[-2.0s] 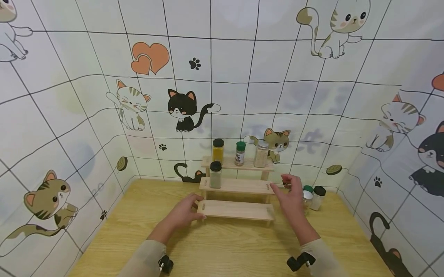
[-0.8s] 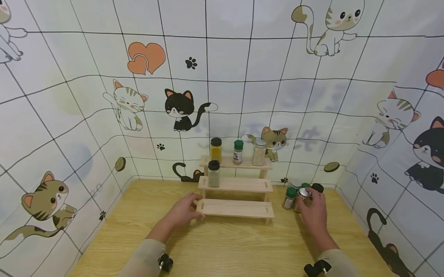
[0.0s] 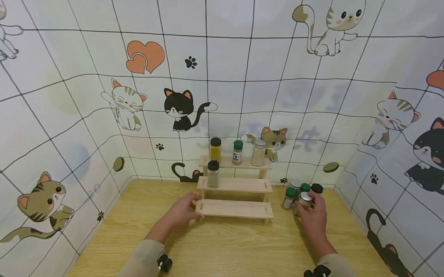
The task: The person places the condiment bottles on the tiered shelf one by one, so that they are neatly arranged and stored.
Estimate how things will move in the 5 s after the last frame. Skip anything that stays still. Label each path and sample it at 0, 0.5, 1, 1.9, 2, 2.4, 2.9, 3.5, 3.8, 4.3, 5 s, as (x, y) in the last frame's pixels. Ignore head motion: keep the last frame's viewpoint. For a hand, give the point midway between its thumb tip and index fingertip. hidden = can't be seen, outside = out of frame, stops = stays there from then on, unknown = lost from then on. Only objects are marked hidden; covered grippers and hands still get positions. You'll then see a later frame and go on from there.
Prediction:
silver-lid jar of tan spice: (302, 203) (305, 200) (298, 192) (270, 178) (265, 177) (251, 176) (242, 174) (236, 175) stops
right hand: (305, 198) (308, 195) (301, 187) (271, 172) (267, 171) (253, 169) (243, 167) (236, 167) (236, 169) (237, 169) (252, 176)

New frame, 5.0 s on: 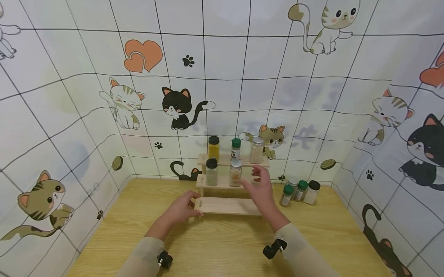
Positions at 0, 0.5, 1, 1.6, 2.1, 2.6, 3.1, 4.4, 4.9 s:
small green-lid spice bottle: (286, 195) (287, 194) (287, 193) (286, 195) (285, 196) (283, 187) (277, 175) (256, 173) (256, 173)
right hand: (250, 173) (276, 181) (288, 188) (286, 191) (285, 192) (283, 182) (277, 169) (256, 168) (258, 169)

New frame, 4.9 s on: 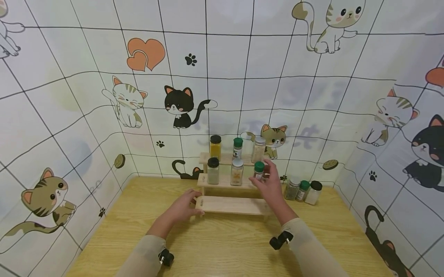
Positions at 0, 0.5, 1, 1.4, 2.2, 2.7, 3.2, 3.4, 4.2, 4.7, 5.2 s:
black-lid jar of white powder: (314, 193) (314, 193) (314, 193) (314, 193) (314, 192) (314, 192) (314, 196) (312, 196) (275, 195) (245, 196) (225, 195)
right hand: (259, 168) (276, 175) (299, 178) (316, 181) (319, 184) (317, 186) (318, 190) (315, 189) (276, 190) (246, 189) (225, 188)

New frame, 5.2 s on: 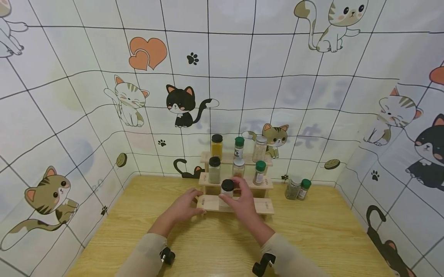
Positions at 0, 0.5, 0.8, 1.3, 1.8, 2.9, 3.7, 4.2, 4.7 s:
black-lid jar of white powder: (226, 194) (216, 194) stops
right hand: (226, 187) (216, 188) (213, 190) (213, 190) (226, 191) (301, 190) (310, 182) stops

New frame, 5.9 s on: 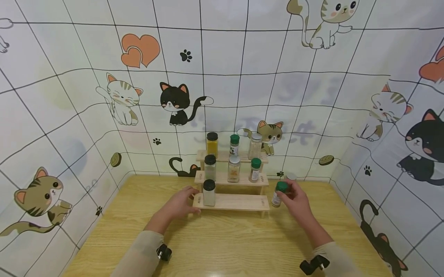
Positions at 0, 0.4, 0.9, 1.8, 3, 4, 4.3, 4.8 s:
small green-lid spice bottle: (280, 193) (265, 193) (249, 192) (233, 194) stops
right hand: (281, 187) (266, 188) (250, 187) (234, 188) (264, 188) (295, 180) (293, 179) (290, 180)

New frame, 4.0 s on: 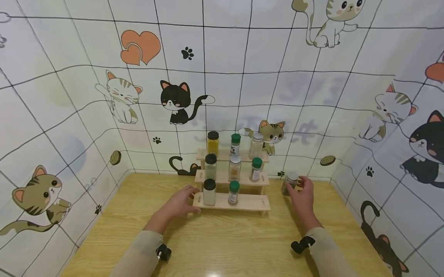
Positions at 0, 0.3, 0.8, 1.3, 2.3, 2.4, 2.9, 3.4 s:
silver-lid jar of dark herbs: (289, 183) (289, 183) (288, 184) (288, 189) (269, 193) (266, 193) (255, 193) (255, 194)
right hand: (296, 180) (294, 179) (291, 180) (291, 182) (274, 187) (271, 187) (259, 187) (259, 187)

